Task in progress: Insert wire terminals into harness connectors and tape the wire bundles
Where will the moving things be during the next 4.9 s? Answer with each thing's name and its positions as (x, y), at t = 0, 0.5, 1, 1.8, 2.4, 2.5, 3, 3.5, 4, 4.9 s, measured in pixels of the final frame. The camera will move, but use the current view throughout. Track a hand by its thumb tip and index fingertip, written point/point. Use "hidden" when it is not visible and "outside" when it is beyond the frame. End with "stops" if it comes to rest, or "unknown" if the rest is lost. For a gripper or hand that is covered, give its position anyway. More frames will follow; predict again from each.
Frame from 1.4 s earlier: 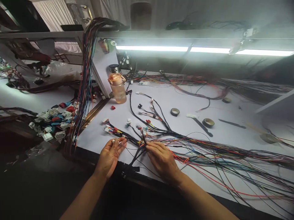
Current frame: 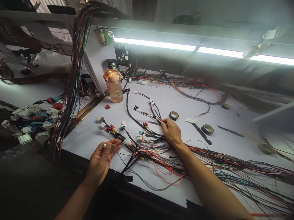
left hand: (109, 145)/(112, 146) (110, 145)/(112, 147) (111, 146)/(112, 147) (110, 145)/(112, 147) (111, 146)/(112, 148) (111, 147)/(112, 148) (111, 159)/(109, 152) (120, 172)/(122, 171) (122, 163)/(120, 158) (132, 144)/(135, 141)
right hand: (162, 123)/(162, 123) (163, 122)/(162, 121) (149, 143)/(149, 138) (154, 133)/(154, 136) (152, 136)/(153, 138) (152, 136)/(152, 139) (149, 161)/(147, 159) (128, 184)/(124, 173) (127, 180)/(130, 175) (132, 147)/(130, 148)

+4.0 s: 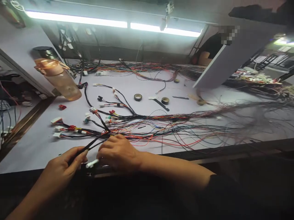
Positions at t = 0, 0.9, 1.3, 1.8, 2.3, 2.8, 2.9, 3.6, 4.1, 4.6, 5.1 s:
wire harness with white connectors and yellow tags: (109, 133) (100, 135) (99, 137) (99, 142) (103, 143) (102, 141) (101, 139) (101, 141) (103, 140) (108, 138) (109, 136)
left hand: (89, 154)/(88, 151) (92, 131)/(97, 128) (93, 136)/(99, 129) (85, 133)/(87, 135) (88, 136)/(88, 132) (82, 138)/(84, 132) (82, 141)/(84, 135) (89, 139)/(90, 138) (90, 137)/(92, 137) (105, 126)/(108, 125) (104, 124)/(107, 124)
right hand: (97, 164)/(101, 160) (91, 132)/(92, 135) (92, 134)/(86, 135) (92, 139)/(95, 144) (96, 140)/(95, 142) (95, 141)/(96, 143) (95, 140)/(96, 142) (117, 126)/(116, 124) (120, 126)/(119, 126) (121, 124)/(121, 124) (119, 127)/(118, 130)

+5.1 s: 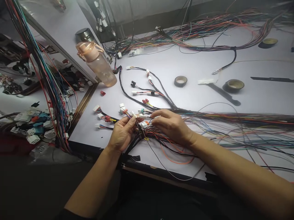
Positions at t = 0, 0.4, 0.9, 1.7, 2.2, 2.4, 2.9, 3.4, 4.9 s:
wire harness with white connectors and yellow tags: (142, 132) (141, 131) (143, 131) (147, 127) (151, 129) (150, 127) (144, 126) (141, 130) (138, 134)
left hand: (137, 117)/(139, 117) (138, 118)/(141, 114) (139, 117)/(140, 116) (141, 123)/(144, 121) (144, 135)/(151, 131) (143, 130)/(147, 127) (138, 117)/(141, 114) (134, 116)/(142, 117) (115, 138)/(115, 136)
right hand: (154, 122)/(152, 126) (153, 121)/(151, 122) (153, 121)/(150, 120) (154, 118)/(153, 120) (155, 117)/(153, 119) (154, 117)/(152, 119) (152, 117)/(152, 120) (151, 117)/(154, 122) (203, 176)/(195, 167)

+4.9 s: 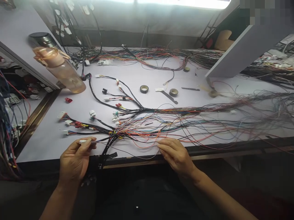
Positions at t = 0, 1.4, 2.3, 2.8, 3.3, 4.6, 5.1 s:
wire harness with white connectors and yellow tags: (114, 134) (115, 134) (114, 137) (115, 136) (115, 137) (109, 140) (108, 141)
left hand: (91, 140)/(90, 140) (91, 140)/(90, 139) (89, 140)/(90, 140) (90, 141)/(90, 139) (90, 141)/(90, 139) (85, 145)/(86, 141) (85, 147)/(87, 143)
right hand: (161, 151)/(156, 145) (148, 130)/(147, 125) (142, 142)/(140, 139) (147, 133)/(144, 126) (147, 135)/(146, 134) (124, 125)/(126, 124) (94, 132)/(96, 140)

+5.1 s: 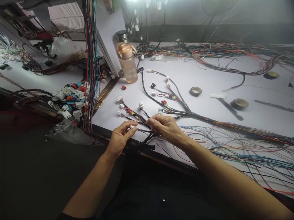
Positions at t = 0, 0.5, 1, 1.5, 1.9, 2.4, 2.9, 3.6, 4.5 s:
left hand: (137, 129)/(137, 125) (139, 130)/(139, 127) (140, 132)/(141, 127) (141, 135)/(140, 130) (139, 126)/(139, 127) (141, 126)/(141, 126) (138, 127)/(142, 127) (136, 135)/(136, 126) (139, 125)/(138, 128)
right hand: (149, 120)/(146, 126) (146, 130)/(145, 134) (149, 129)/(147, 133) (152, 132)/(151, 138) (152, 132)/(151, 139) (152, 132)/(151, 138) (152, 133)/(152, 139) stops

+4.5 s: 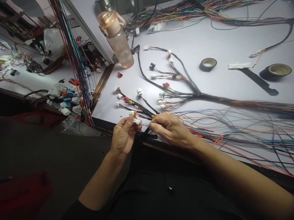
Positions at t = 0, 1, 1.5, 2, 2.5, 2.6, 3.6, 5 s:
left hand: (135, 116)/(135, 118) (137, 116)/(137, 119) (140, 118)/(140, 121) (139, 118)/(139, 121) (140, 119)/(139, 122) (139, 119)/(138, 122) (139, 122)/(138, 124) (135, 121)/(135, 123)
right hand: (151, 124)/(152, 131) (152, 124)/(153, 131) (152, 124)/(154, 132) (150, 124)/(151, 127) stops

